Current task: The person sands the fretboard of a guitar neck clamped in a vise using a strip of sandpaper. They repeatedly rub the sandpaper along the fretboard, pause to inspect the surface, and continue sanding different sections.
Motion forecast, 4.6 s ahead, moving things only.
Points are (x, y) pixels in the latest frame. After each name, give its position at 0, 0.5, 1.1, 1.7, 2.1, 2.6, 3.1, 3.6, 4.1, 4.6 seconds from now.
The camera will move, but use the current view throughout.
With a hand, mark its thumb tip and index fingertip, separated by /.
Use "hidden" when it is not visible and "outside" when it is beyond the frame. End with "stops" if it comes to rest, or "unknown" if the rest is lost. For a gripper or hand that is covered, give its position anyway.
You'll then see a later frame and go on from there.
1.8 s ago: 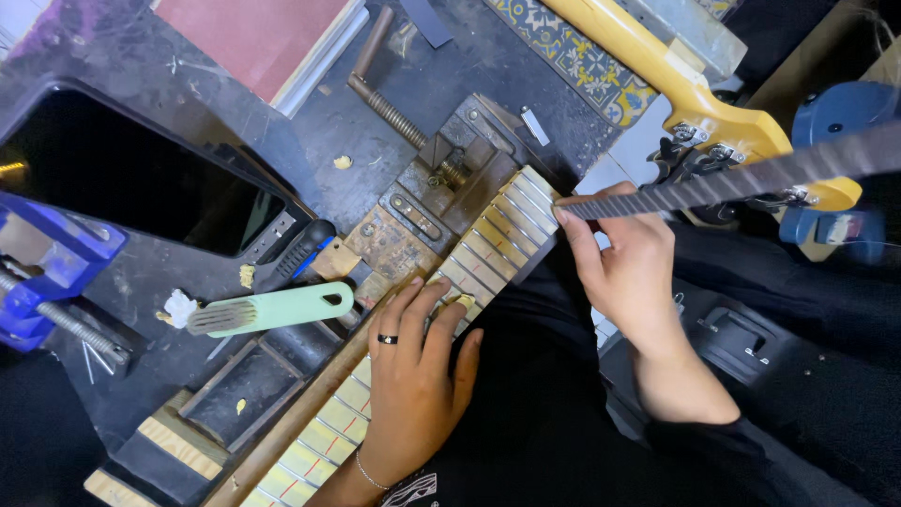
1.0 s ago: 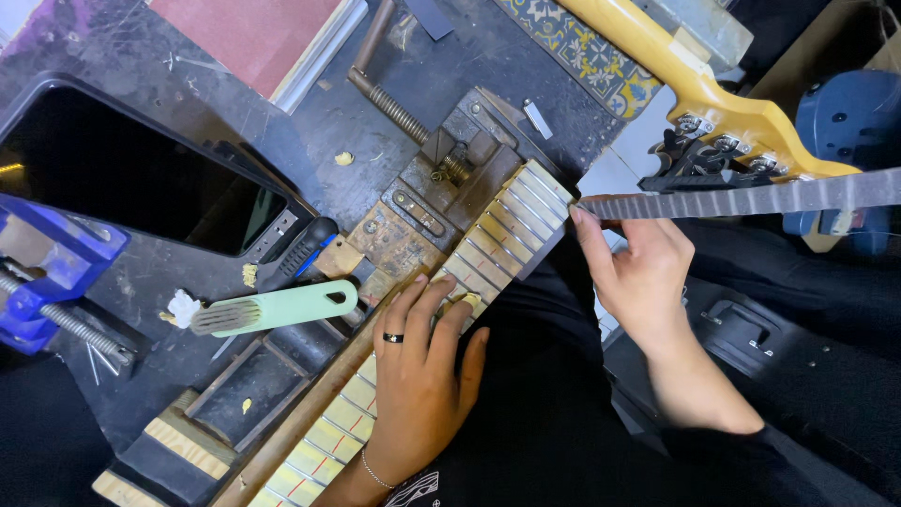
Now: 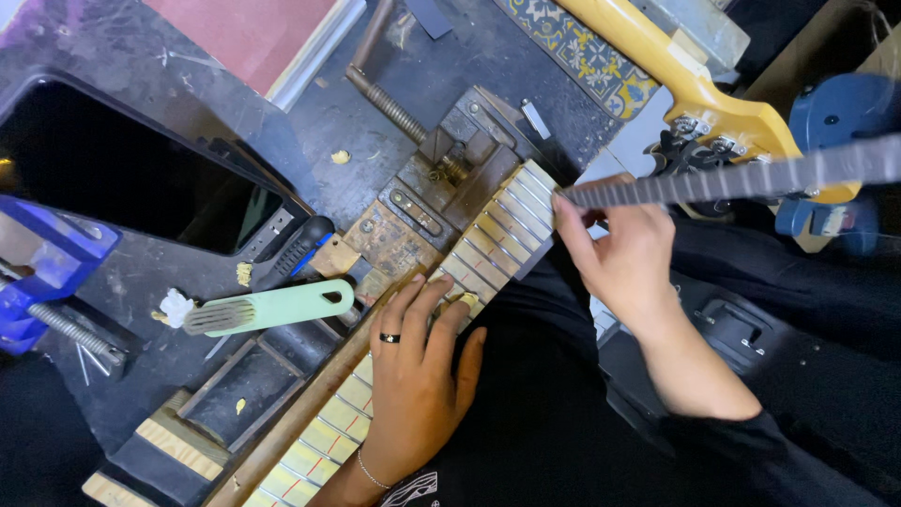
long gray sandpaper strip: (739, 180) (736, 159) (686, 78) (656, 74) (650, 70) (666, 72) (695, 84) (668, 81) (664, 81) (731, 107)
right hand: (561, 202)/(564, 208) (558, 203)/(570, 218) (532, 170)/(570, 199) (530, 171)/(567, 196) (527, 166)/(563, 190) (529, 167)/(572, 193) (539, 174)/(580, 207) (538, 176)/(578, 199) (541, 179)/(577, 199) (559, 199)/(582, 213)

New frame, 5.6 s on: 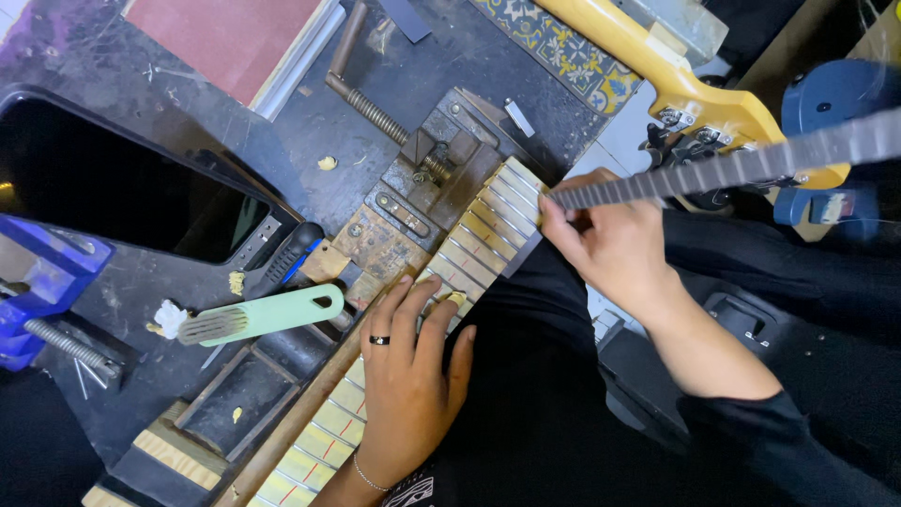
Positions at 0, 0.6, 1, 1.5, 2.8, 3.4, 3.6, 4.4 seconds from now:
long gray sandpaper strip: (732, 170) (697, 91) (623, 65) (677, 71) (706, 87) (687, 29) (723, 107) (678, 62)
right hand: (544, 201)/(556, 208) (519, 179)/(550, 204) (505, 161)/(545, 186) (514, 170)/(557, 201) (533, 185)/(577, 216) (512, 166)/(556, 189) (549, 197)/(592, 225) (526, 173)/(573, 201)

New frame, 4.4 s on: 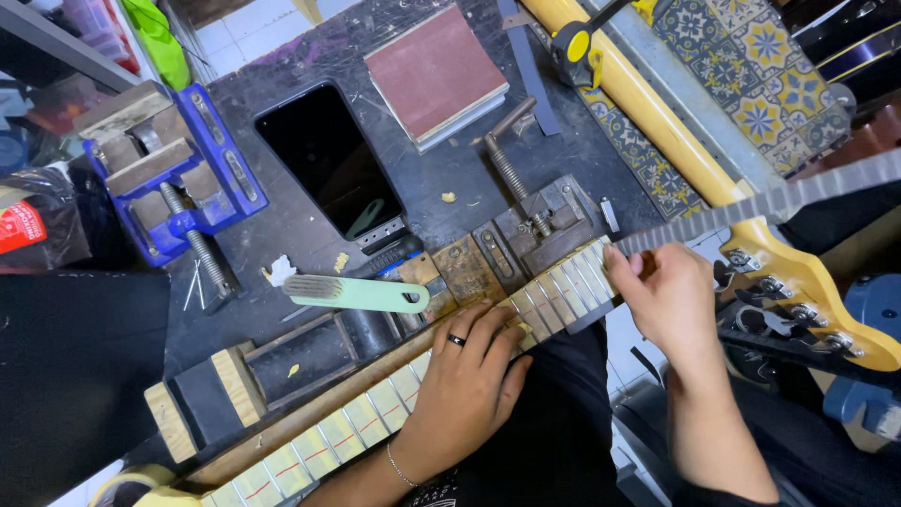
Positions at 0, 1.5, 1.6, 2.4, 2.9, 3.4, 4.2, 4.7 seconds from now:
long gray sandpaper strip: (760, 204) (791, 219) (795, 245) (796, 313) (790, 357) (784, 347) (769, 319) (775, 279)
right hand: (611, 253)/(644, 288) (613, 269)/(645, 301) (623, 282)/(653, 312) (647, 286)/(655, 305) (635, 293)/(638, 294) (631, 293)/(636, 289) (634, 306)/(672, 354) (620, 279)/(631, 297)

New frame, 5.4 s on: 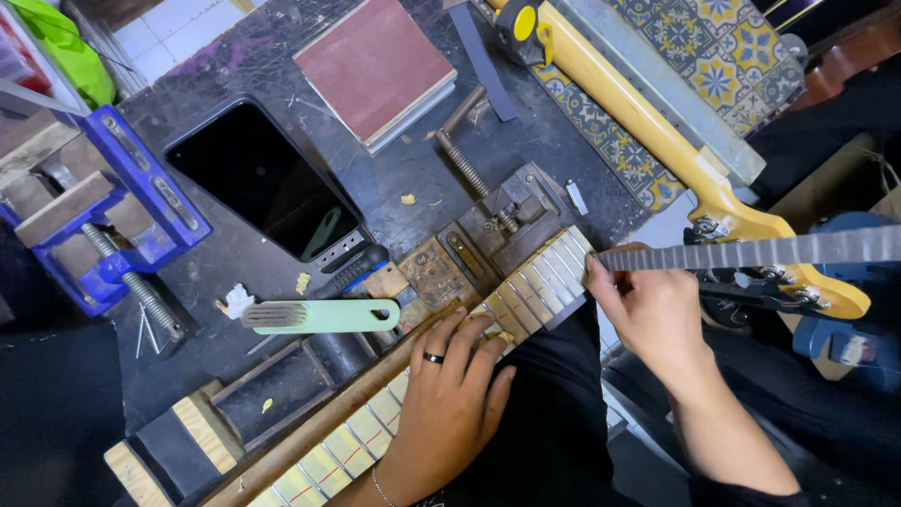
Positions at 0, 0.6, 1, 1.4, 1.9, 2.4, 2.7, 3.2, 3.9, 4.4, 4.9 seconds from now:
long gray sandpaper strip: (753, 253) (733, 162) (734, 154) (747, 185) (734, 163) (784, 310) (770, 351) (765, 357) (734, 281) (741, 281) (725, 277)
left hand: (510, 369)/(501, 345) (509, 372)/(503, 347) (509, 371)/(503, 344) (510, 372)/(502, 347) (510, 372)/(503, 345) (515, 376)/(507, 354) (588, 394)/(575, 354) (604, 367)/(604, 338) (605, 355)/(598, 342) (606, 354)/(598, 339) (595, 348)/(584, 321)
right hand: (591, 263)/(626, 300) (566, 234)/(597, 258) (566, 231)/(596, 255) (571, 240)/(601, 271) (565, 234)/(597, 256) (625, 320)/(655, 354) (609, 357)/(615, 354) (605, 357)/(608, 338) (607, 357)/(614, 346) (612, 336)/(606, 318) (623, 325)/(601, 358)

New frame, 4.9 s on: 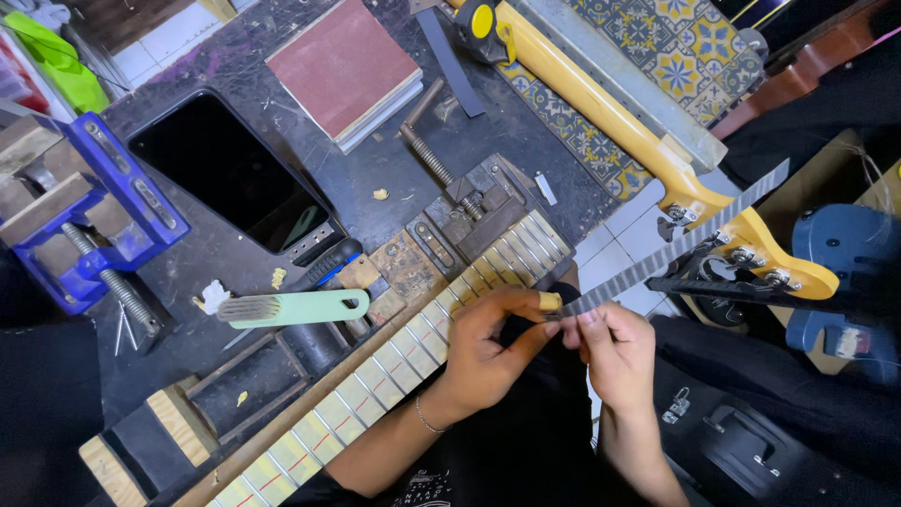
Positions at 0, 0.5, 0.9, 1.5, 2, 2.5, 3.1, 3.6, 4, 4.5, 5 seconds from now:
long gray sandpaper strip: (676, 249) (678, 249) (679, 250) (674, 252) (675, 253) (681, 269) (715, 295) (692, 291) (708, 297) (728, 308) (706, 296)
right hand: (585, 304)/(566, 338) (576, 305)/(569, 343) (574, 313)/(563, 301) (550, 311)/(551, 297) (542, 312)/(546, 302) (570, 334)/(563, 305) (573, 321)/(577, 320) (578, 322)/(578, 323) (572, 324)/(575, 326) (570, 325)/(572, 326) (568, 313)/(571, 319)

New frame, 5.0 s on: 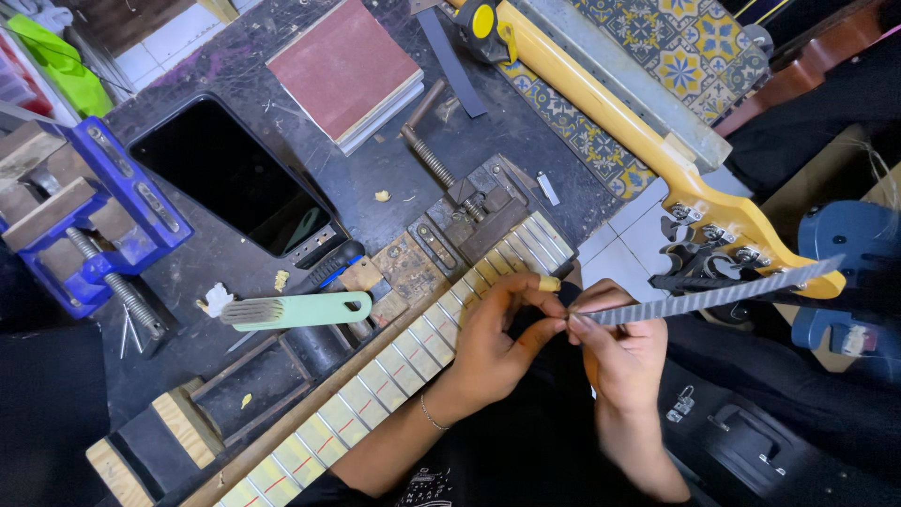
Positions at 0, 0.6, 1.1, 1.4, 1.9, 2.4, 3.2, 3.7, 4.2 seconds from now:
long gray sandpaper strip: (711, 297) (662, 249) (704, 378) (679, 397) (726, 292) (713, 301) (665, 250) (628, 279) (641, 242)
left hand: (561, 325)/(543, 290) (552, 309)/(525, 269) (546, 306)/(518, 262) (544, 307)/(517, 266) (524, 304)/(523, 284) (531, 304)/(528, 278) (528, 306)/(525, 283) (528, 305)/(526, 283) (526, 313)/(524, 283)
right hand: (572, 315)/(574, 321) (595, 247)/(590, 247) (549, 291)/(566, 292) (556, 292)/(562, 290) (582, 253)/(581, 252) (572, 258)/(569, 254) (553, 236)/(549, 228) (557, 239)/(553, 237) (563, 254)/(564, 244)

